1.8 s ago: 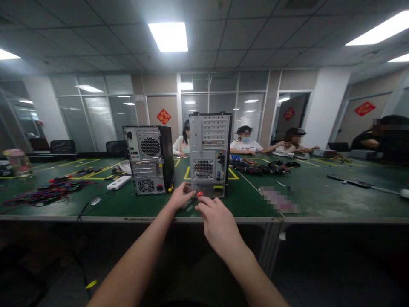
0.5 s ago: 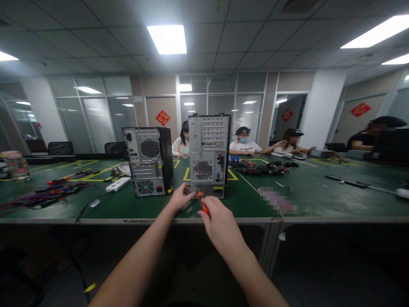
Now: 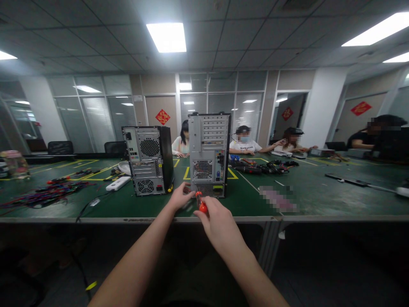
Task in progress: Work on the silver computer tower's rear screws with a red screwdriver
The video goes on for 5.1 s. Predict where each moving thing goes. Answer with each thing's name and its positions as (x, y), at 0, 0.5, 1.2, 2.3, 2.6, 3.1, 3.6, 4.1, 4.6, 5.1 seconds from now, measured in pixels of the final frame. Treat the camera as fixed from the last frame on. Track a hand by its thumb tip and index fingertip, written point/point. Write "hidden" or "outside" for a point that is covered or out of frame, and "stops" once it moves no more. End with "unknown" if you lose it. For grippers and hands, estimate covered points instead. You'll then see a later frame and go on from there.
right hand: (199, 211)/(197, 204) (202, 216)/(194, 209) (202, 207)/(202, 202) (199, 210)/(195, 203) (200, 208)/(199, 200) (197, 209)/(196, 201) (201, 212)/(193, 206) (202, 216)/(193, 214) (205, 212)/(196, 210) (204, 211)/(196, 207)

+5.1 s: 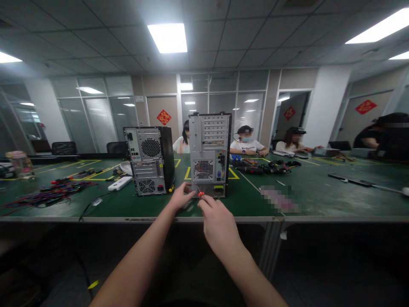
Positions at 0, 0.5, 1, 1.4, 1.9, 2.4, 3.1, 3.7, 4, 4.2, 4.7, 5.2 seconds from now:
right hand: (205, 210)/(197, 206) (202, 208)/(196, 202) (198, 212)/(196, 203) (204, 216)/(192, 209) (205, 216)/(193, 212) (204, 214)/(194, 210) (202, 209)/(197, 200) (198, 210)/(196, 201) (198, 212)/(192, 207) (196, 211)/(193, 200) (197, 209)/(199, 202) (200, 214)/(194, 205)

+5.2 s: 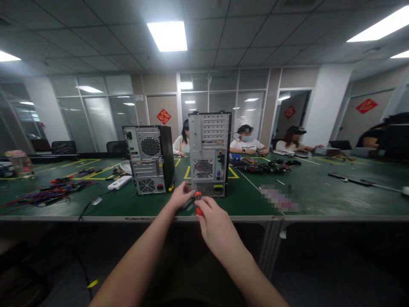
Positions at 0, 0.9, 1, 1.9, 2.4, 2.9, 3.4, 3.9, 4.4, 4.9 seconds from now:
right hand: (200, 213)/(194, 205) (203, 211)/(195, 206) (202, 211)/(197, 203) (201, 212)/(199, 205) (198, 210)/(201, 204) stops

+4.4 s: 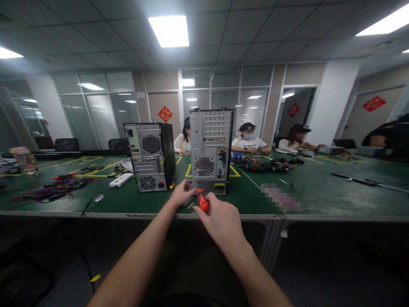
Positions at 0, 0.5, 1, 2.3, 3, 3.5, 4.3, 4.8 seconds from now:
right hand: (197, 208)/(204, 200) (197, 208)/(204, 200) (197, 208)/(204, 199) (203, 209)/(197, 200) (199, 208)/(203, 198) (206, 207)/(202, 197) stops

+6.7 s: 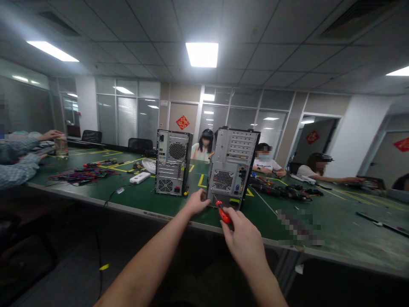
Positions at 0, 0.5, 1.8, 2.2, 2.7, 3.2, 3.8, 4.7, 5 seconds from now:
right hand: (224, 221)/(223, 214) (217, 222)/(216, 216) (219, 222)/(216, 213) (219, 220)/(218, 210) (221, 223)/(218, 213) (220, 224)/(218, 215) (215, 223)/(218, 215) (216, 219)/(223, 214) (218, 221)/(214, 210)

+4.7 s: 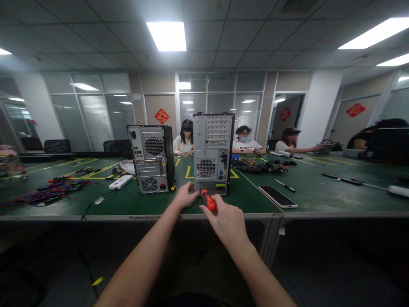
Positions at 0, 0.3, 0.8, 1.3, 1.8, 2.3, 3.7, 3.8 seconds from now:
right hand: (204, 206)/(210, 200) (206, 207)/(201, 198) (205, 205)/(197, 196) (204, 206)/(197, 199) (203, 203)/(203, 197) (204, 206)/(198, 197) (207, 206)/(199, 196) (208, 207)/(196, 198)

